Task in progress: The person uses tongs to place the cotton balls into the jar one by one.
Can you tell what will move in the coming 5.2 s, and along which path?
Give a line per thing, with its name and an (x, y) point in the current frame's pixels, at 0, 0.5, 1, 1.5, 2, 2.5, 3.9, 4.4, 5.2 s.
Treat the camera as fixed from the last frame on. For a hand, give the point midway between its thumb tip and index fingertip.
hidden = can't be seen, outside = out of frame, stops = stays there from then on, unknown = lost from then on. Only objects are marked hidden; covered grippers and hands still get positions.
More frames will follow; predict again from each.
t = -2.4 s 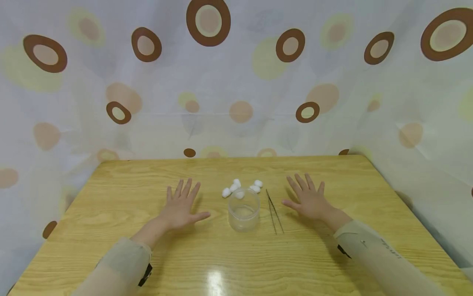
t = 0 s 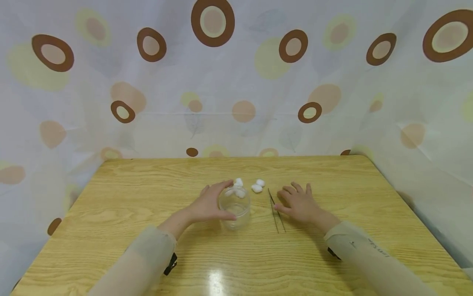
clear plastic jar: (235, 206) (227, 207) stops
metal tongs: (276, 210) (276, 210) (275, 209) (274, 210) (275, 208) (281, 192) (281, 182) (279, 182) (283, 182)
right hand: (279, 197) (277, 202) (274, 206) (276, 204) (275, 198) (285, 186) (280, 178) (280, 176) (285, 177)

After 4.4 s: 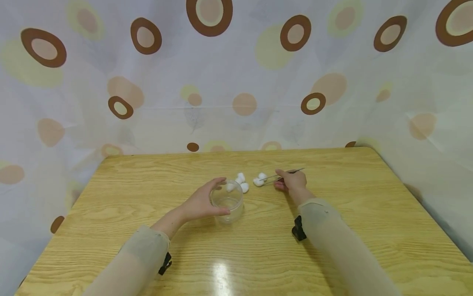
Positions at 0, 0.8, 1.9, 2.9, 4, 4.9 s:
clear plastic jar: (227, 201) (229, 201) (239, 200) (240, 200) (225, 200) (225, 199)
metal tongs: (282, 176) (287, 177) (279, 168) (271, 170) (288, 168) (283, 170)
white cotton ball: (259, 183) (263, 182) (253, 177) (244, 199) (229, 195) (228, 194)
left hand: (234, 192) (236, 192) (245, 192) (246, 191) (232, 190) (231, 190)
right hand: (283, 170) (288, 171) (278, 163) (273, 165) (289, 161) (286, 163)

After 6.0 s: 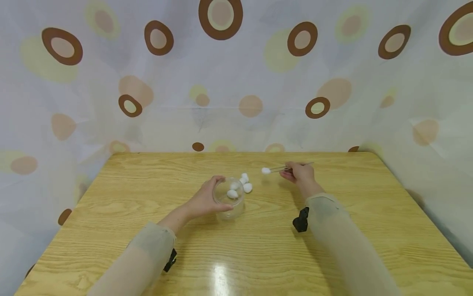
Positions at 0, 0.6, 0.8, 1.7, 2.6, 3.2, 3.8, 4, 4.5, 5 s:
clear plastic jar: (229, 199) (230, 198) (229, 198) (224, 194) (223, 194) (223, 195) (217, 193) stops
metal tongs: (290, 167) (282, 166) (276, 166) (251, 171) (252, 172) (255, 171) (271, 171) (272, 172) (268, 174) (264, 176)
white cotton ball: (232, 194) (233, 194) (232, 194) (227, 192) (226, 191) (226, 191) (219, 190) stops
white cotton ball: (266, 171) (256, 171) (251, 172) (227, 183) (228, 182) (225, 197) (218, 195) stops
right hand: (290, 162) (281, 161) (275, 161) (253, 167) (253, 165) (255, 163) (271, 165) (273, 167) (268, 171) (266, 172)

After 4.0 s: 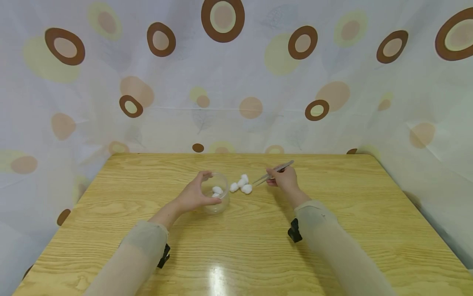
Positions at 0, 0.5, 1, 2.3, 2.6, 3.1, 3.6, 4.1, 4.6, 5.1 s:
clear plastic jar: (215, 193) (215, 193) (215, 193) (221, 199) (228, 201) (233, 203) (233, 203) (233, 203) (229, 203) (226, 199)
metal tongs: (272, 173) (268, 176) (264, 177) (277, 165) (276, 161) (261, 166) (259, 170) (262, 168) (271, 172) (268, 174)
white cotton ball: (217, 190) (217, 190) (217, 190) (224, 196) (231, 197) (235, 199) (235, 199) (236, 199) (232, 199) (229, 196)
white cotton ball: (216, 195) (215, 196) (216, 195) (221, 202) (228, 204) (232, 205) (232, 205) (235, 205) (230, 205) (227, 202)
white cotton ball: (247, 189) (247, 189) (242, 189) (250, 176) (247, 172) (234, 180) (233, 188) (225, 201) (221, 201) (218, 199)
left hand: (223, 184) (223, 184) (222, 184) (230, 190) (236, 192) (240, 194) (240, 193) (240, 194) (237, 194) (233, 191)
right hand: (273, 169) (268, 172) (265, 173) (279, 161) (277, 157) (263, 162) (260, 167) (266, 163) (272, 166) (269, 169)

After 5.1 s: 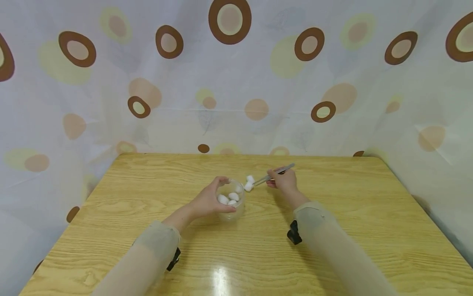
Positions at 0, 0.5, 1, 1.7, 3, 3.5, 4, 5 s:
clear plastic jar: (231, 200) hidden hidden (231, 199) (241, 203) (241, 203) (242, 203) (230, 202)
white cotton ball: (234, 197) hidden hidden (234, 196) (244, 199) (244, 199) (246, 199) (235, 198)
white cotton ball: (232, 202) hidden hidden (232, 202) (242, 205) (243, 206) (243, 206) hidden
white cotton ball: (223, 199) hidden hidden (223, 199) (233, 201) (234, 202) (233, 201) (222, 201)
white cotton ball: (248, 187) (248, 186) (249, 186) (253, 180) (247, 177) (243, 188) (241, 199) (229, 200)

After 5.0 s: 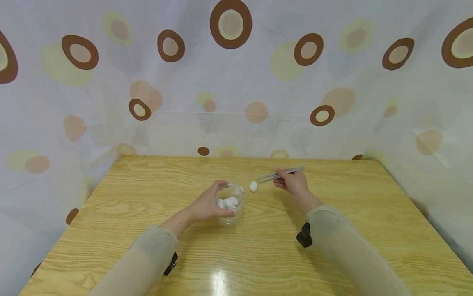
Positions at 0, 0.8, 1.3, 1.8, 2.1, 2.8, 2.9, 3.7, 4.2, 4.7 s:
metal tongs: (280, 175) (272, 175) (271, 175) (281, 176) (284, 175) (287, 175) (287, 175) (270, 174) (262, 177) (261, 178)
white cotton ball: (253, 187) (253, 187) (252, 186) (258, 183) (260, 182) (262, 182) (261, 182) (244, 185) (236, 189) (234, 198)
right hand: (280, 169) (272, 172) (270, 172) (281, 171) (284, 170) (287, 171) (287, 171) (270, 170) (262, 172) (261, 172)

